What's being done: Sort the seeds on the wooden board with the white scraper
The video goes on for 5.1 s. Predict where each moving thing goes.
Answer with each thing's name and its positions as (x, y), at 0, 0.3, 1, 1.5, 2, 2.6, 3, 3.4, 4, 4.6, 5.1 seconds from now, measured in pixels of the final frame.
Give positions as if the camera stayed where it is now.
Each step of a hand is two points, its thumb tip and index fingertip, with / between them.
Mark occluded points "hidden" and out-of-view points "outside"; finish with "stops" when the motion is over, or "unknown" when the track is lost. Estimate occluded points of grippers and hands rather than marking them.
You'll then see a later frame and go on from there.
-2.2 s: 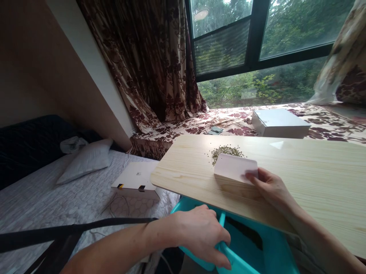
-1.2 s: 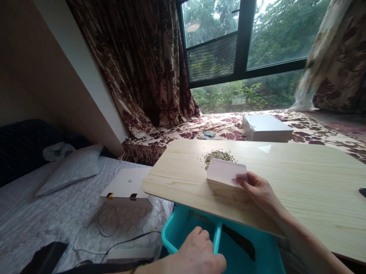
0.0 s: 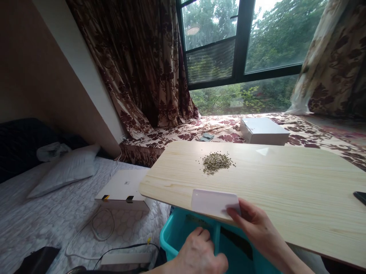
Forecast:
white plastic scraper: (215, 203) (221, 181) (223, 174) (223, 193) (231, 167) (231, 170) (233, 172) (232, 173) (230, 180) (234, 176) (231, 167)
teal two-compartment bin: (217, 245) (217, 244) (216, 243) (216, 241) (207, 240) (202, 237) (201, 240) (194, 238) (192, 239) (195, 234) (195, 237)
left hand: (220, 266)/(210, 261) (222, 265)/(210, 261) (216, 263)/(210, 259) (221, 255)/(209, 256) (204, 253)/(199, 253) (199, 249)/(195, 250) outside/(194, 250) (196, 271)/(190, 250) (194, 267)/(189, 249) (194, 244)/(192, 243) (200, 272)/(192, 247)
right hand: (227, 207)/(225, 210) (232, 189)/(230, 189) (232, 179)/(231, 179) (236, 196)/(232, 196) (239, 172)/(238, 172) (240, 173)/(239, 174) (242, 175)/(241, 176) (242, 176)/(240, 175) (241, 181)/(237, 181) (246, 180)/(241, 181) (238, 169)/(239, 171)

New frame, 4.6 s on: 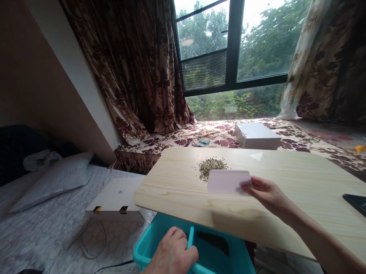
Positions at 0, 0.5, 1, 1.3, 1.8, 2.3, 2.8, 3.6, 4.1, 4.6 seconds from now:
white plastic scraper: (229, 183) (226, 173) (228, 176) (227, 178) (227, 179) (224, 182) (230, 195) (225, 178) (219, 188) hidden
teal two-compartment bin: (192, 246) (192, 249) (193, 249) (192, 250) (193, 249) (192, 249) (193, 250) (213, 254) (215, 252) (212, 247)
left hand: (192, 257)/(189, 256) outside/(189, 260) outside/(188, 261) outside/(188, 263) outside/(189, 259) outside/(188, 263) outside/(188, 266) outside/(206, 273) outside/(210, 273) outside/(207, 272)
right hand: (240, 186)/(236, 187) (233, 175)/(234, 177) (235, 178)/(235, 177) (234, 179)/(234, 179) (235, 181)/(234, 181) (234, 183)/(232, 183) (243, 196)/(240, 197) (233, 181)/(232, 181) (228, 192)/(227, 192) unknown

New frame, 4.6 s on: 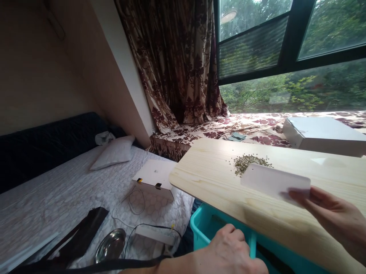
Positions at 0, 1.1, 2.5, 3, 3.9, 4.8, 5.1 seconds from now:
white plastic scraper: hidden (269, 174) (267, 178) (263, 178) (251, 197) (273, 179) (263, 183)
teal two-compartment bin: (250, 246) (243, 248) (244, 249) (244, 250) (206, 231) (263, 260) (263, 259)
left hand: (251, 272)/(244, 267) outside/(236, 259) outside/(237, 261) outside/(238, 263) (208, 262)/(202, 244) outside outside

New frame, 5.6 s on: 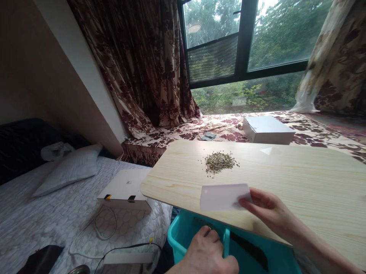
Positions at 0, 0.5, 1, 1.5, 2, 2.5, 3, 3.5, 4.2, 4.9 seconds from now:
white plastic scraper: (225, 197) (232, 170) (226, 167) (230, 170) (230, 171) (235, 176) (215, 178) (243, 179) (229, 173) (227, 193)
teal two-compartment bin: (228, 246) (194, 240) (188, 238) (189, 238) (189, 239) (189, 239) (181, 239) (213, 245) (234, 250) (234, 251)
left hand: (231, 263)/(220, 262) (196, 253)/(189, 258) outside/(183, 251) outside/(184, 251) outside/(184, 252) outside/(185, 252) (181, 268)/(178, 254) (211, 261)/(207, 265) (230, 262)/(226, 272) outside
right hand: (238, 199)/(234, 199) (242, 174)/(240, 174) (235, 170)/(235, 171) (239, 172)/(238, 173) (240, 175)/(239, 174) (245, 178)/(243, 177) (225, 181)/(222, 181) (255, 187)/(250, 183) (238, 175)/(237, 176) (240, 198)/(236, 196)

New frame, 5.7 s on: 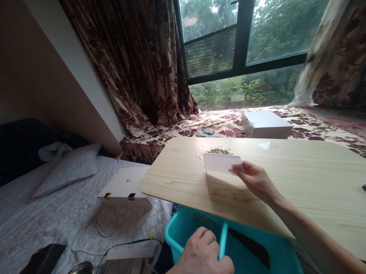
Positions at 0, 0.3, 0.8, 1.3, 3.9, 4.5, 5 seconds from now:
white plastic scraper: (222, 164) (223, 164) (223, 165) (223, 169) hidden (232, 158) (231, 160)
teal two-compartment bin: (225, 242) (206, 240) (185, 237) (183, 236) hidden hidden hidden
left hand: (228, 254)/(216, 265) (205, 252)/(199, 264) (188, 272)/(180, 251) (182, 266)/(179, 250) unknown

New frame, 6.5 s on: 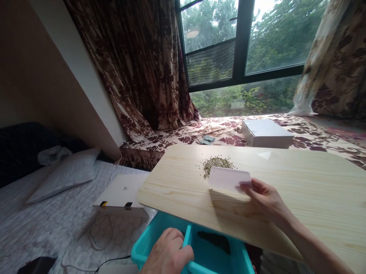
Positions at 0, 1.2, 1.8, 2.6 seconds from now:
white plastic scraper: (229, 180) (235, 171) (229, 171) (232, 176)
left hand: (196, 266)/(185, 258) (193, 271)/(186, 261) (194, 269)/(186, 259) outside/(186, 260)
right hand: (241, 183)/(236, 181) (245, 174)/(244, 173) (238, 173)/(238, 174) (241, 179)/(239, 177)

